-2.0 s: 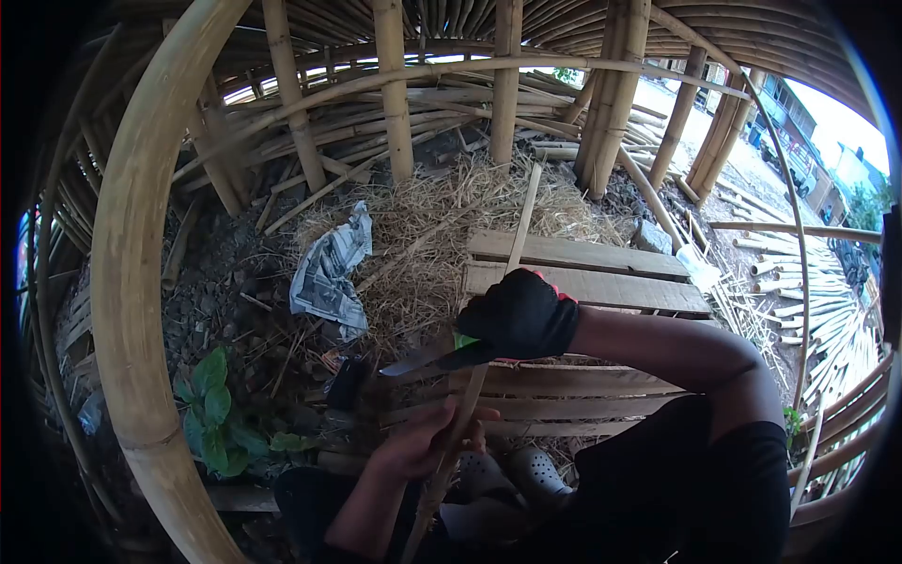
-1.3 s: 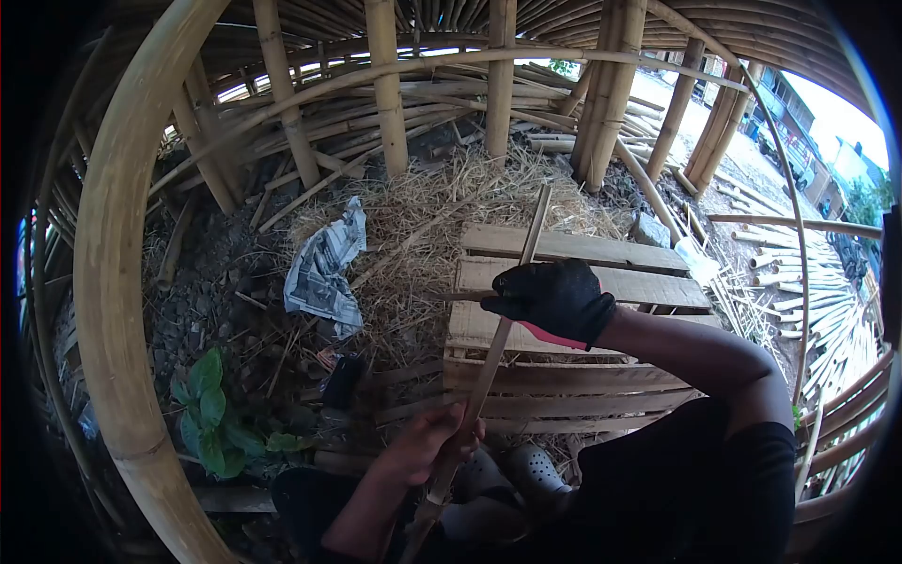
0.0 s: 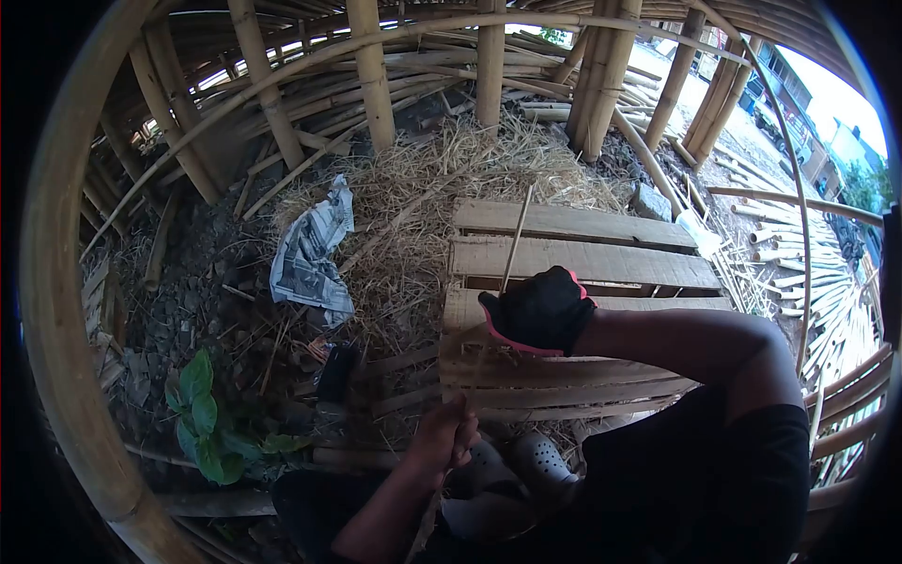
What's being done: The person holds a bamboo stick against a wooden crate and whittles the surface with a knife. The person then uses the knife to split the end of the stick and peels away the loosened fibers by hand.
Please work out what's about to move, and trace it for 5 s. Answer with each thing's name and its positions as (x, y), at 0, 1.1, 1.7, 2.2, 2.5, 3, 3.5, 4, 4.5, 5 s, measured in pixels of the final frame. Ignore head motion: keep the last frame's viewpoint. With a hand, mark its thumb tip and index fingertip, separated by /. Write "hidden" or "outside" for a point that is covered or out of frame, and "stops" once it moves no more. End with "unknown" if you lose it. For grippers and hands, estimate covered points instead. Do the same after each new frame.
thin bamboo stick: (478, 369) (477, 352) (490, 341) (484, 356) (491, 355) (486, 361) stops
knife with green handle: (476, 333) (478, 281) (528, 175) (475, 302) (477, 298) (479, 292) (497, 255) (514, 220) (530, 187) (517, 202)
left hand: (465, 390)/(470, 416) (458, 396)/(475, 421) (466, 401)/(479, 425) (465, 395)/(475, 427) (471, 400)/(479, 429) (466, 400)/(475, 429) (469, 402)/(477, 428) (469, 405)/(488, 434) stops
right hand: (489, 305)/(523, 316) (487, 254)/(516, 266) (530, 166)/(558, 188) (483, 281)/(490, 278) (590, 144)/(598, 154) (497, 266)/(517, 283) (579, 148)/(594, 176) (512, 263)/(532, 268) (546, 196)/(539, 204) (531, 172)/(548, 216)

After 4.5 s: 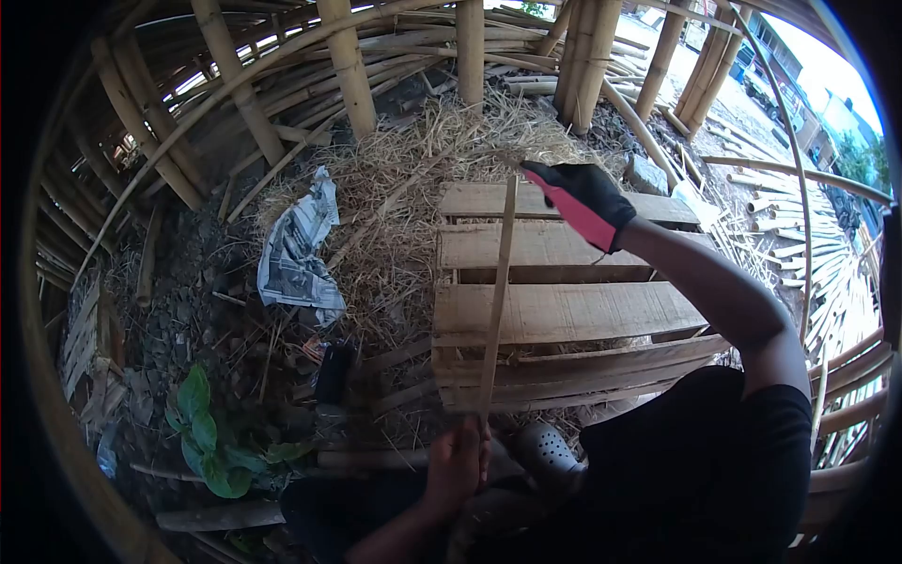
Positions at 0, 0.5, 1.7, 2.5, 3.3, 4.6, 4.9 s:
thin bamboo stick: (490, 358) (488, 364) (485, 376) (484, 391) (482, 394) (460, 359) (458, 358)
knife with green handle: (519, 168) (505, 185) (500, 203) (498, 223) (482, 279) (489, 192) (474, 217)
left hand: (467, 414)/(486, 439) (464, 411)/(487, 435) (470, 406)/(489, 428) (471, 403)/(487, 428) (470, 403)/(487, 426) (443, 402)/(454, 433) (446, 402)/(456, 432)
right hand: (537, 177)/(530, 185) (519, 151)/(540, 197) (516, 177)/(536, 220) (509, 196)/(539, 233) (491, 248)/(522, 275) (504, 197)/(514, 213) (495, 221)/(505, 234)

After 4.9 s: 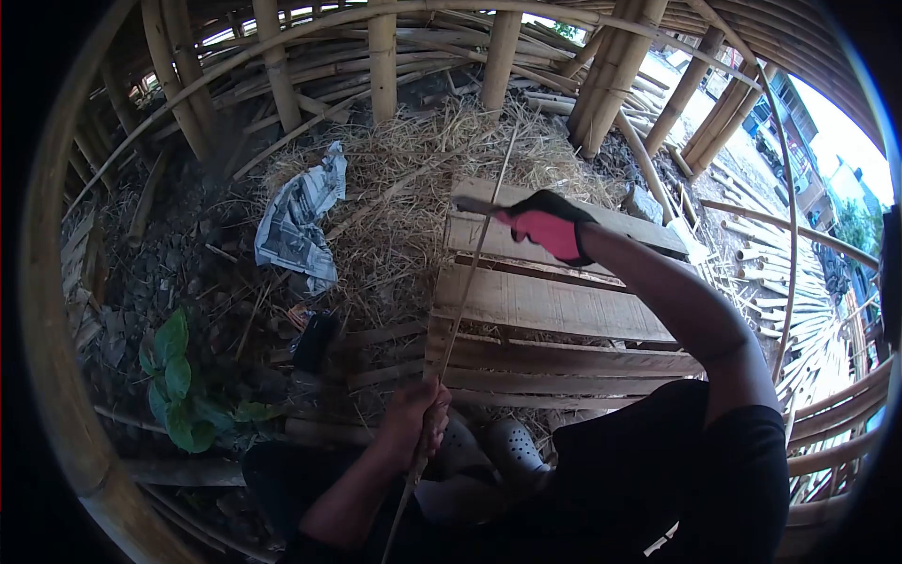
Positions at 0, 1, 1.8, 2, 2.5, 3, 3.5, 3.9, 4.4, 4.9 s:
knife with green handle: (485, 209) (476, 207) (442, 299) (466, 236) (438, 269) (477, 193) (494, 184) (481, 218) (483, 243) (455, 283)
left hand: (436, 373)/(440, 404) (438, 371)/(442, 404) (434, 367)/(440, 401) (436, 365)/(442, 401) (433, 365)/(449, 393) (425, 369)/(441, 388) (426, 360)/(438, 391) (423, 353)/(433, 389) stops
right hand: (504, 215)/(510, 229) (493, 218)/(514, 247) (456, 288)/(479, 289) (478, 234)/(508, 274) (455, 287)/(456, 287) (488, 198)/(493, 223) (508, 196)/(518, 221) (496, 236)/(505, 251) (494, 220)/(514, 258) (479, 282)/(490, 276)

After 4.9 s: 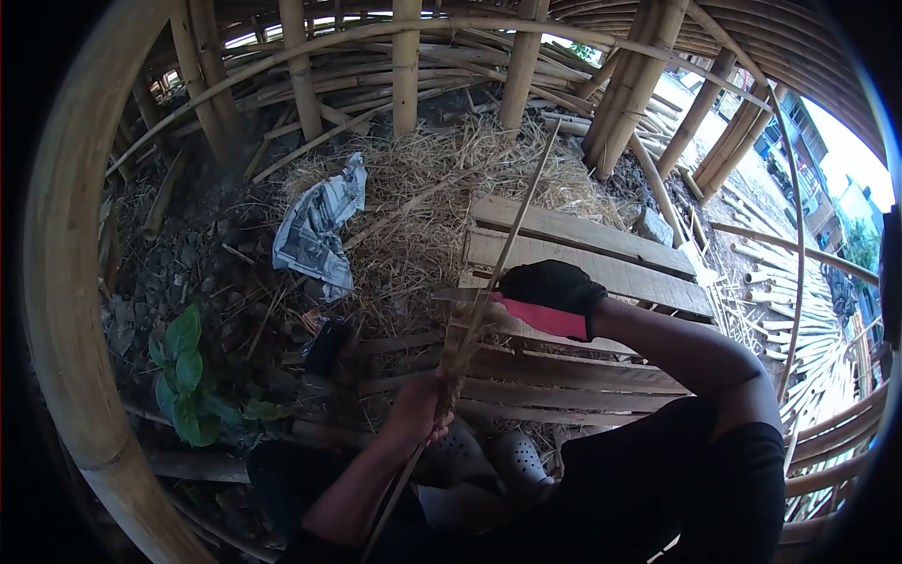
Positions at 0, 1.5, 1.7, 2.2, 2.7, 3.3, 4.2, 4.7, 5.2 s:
thin bamboo stick: (472, 330) (474, 334) (473, 337) (462, 355) (482, 364) (532, 356) (462, 352) (448, 355) (435, 352)
knife with green handle: (474, 295) (464, 321) (462, 316) (442, 339) (458, 352) (495, 375) (465, 337) (444, 333) (430, 339)
left hand: (438, 360)/(449, 395) (444, 366)/(452, 394) (441, 366)/(451, 395) (440, 363)/(458, 395) (449, 384)/(457, 424) (480, 412)/(482, 442) (432, 377)/(452, 415) (422, 373)/(441, 411) (410, 372)/(429, 410)
right hand: (497, 295)/(506, 290) (471, 303)/(487, 333) (474, 285)/(492, 308) (464, 329)/(506, 345) (472, 338)/(482, 360) (520, 354)/(554, 401) (504, 345)/(487, 343) (475, 336)/(470, 341) (474, 352)/(458, 334)

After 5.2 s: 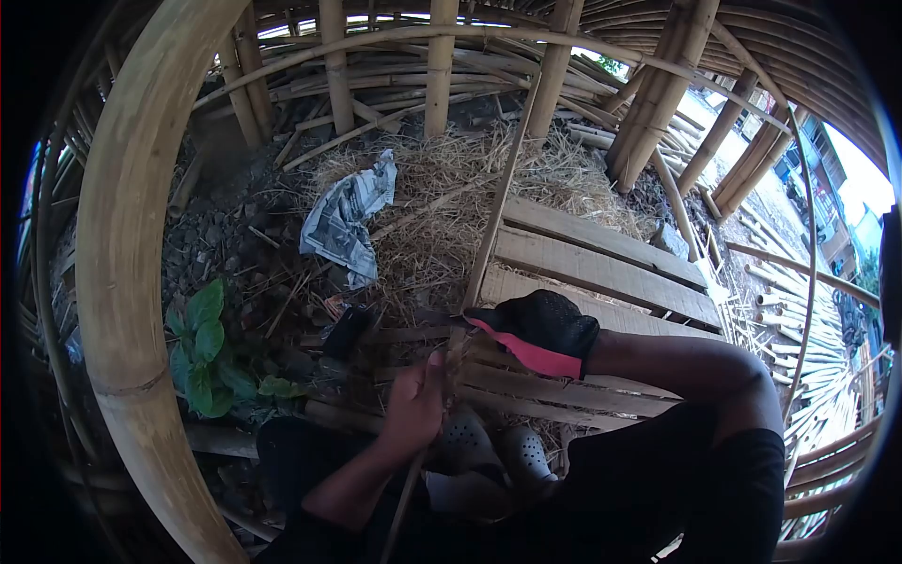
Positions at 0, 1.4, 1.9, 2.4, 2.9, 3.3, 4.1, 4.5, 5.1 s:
thin bamboo stick: (461, 333) (453, 322) (450, 328) (457, 342) (471, 355) (457, 330) (487, 347) (470, 320) (488, 324)
knife with green handle: (457, 321) (457, 300) (434, 316) (446, 320) (462, 332) (443, 311) (480, 330) (509, 295) (505, 265)
left hand: (436, 350)/(449, 389) (425, 341)/(444, 374) (426, 342)/(444, 374) (437, 353)/(444, 383) (447, 363)/(458, 400) (438, 348)/(449, 378) (456, 374)/(476, 401) (451, 359)/(456, 376) (462, 360)/(470, 388)
right hand: (497, 336)/(483, 319) (478, 309)/(485, 325) (466, 331)/(464, 318) (470, 330)/(448, 311) (485, 308)/(517, 365) (461, 311)/(474, 330) (487, 332)/(475, 374) (498, 259)/(516, 293) (526, 264)/(524, 242)

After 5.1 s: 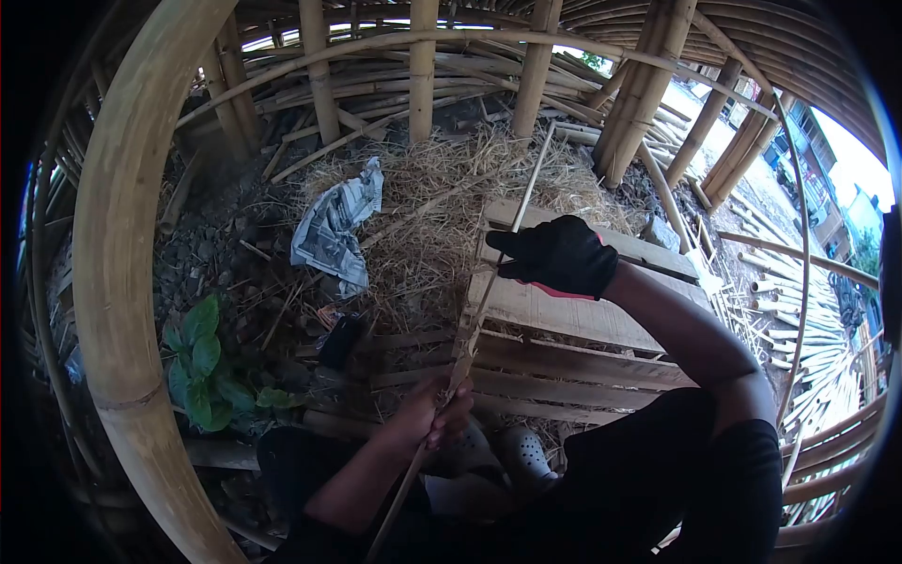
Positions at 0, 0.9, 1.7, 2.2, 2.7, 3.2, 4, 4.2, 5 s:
thin bamboo stick: (475, 327) (484, 343) (472, 347) (476, 333) (477, 338) (470, 327) (459, 336) stops
knife with green handle: (489, 268) hidden (459, 327) (477, 303) (509, 198) (497, 207) (477, 223) (485, 196) (455, 234)
left hand: (451, 364)/(460, 391) (453, 366)/(475, 377) (452, 360)/(459, 396) (449, 363)/(457, 399) (449, 360)/(460, 399) (444, 355)/(453, 389) (443, 347)/(448, 384) stops
right hand: (510, 266)/(508, 243) (499, 322)/(503, 289) (483, 315)/(513, 321) (491, 284)/(511, 294) (519, 182)/(541, 208) (551, 180)/(555, 210) (497, 200)/(510, 231) (504, 178)/(510, 213) (475, 228)/(502, 249)

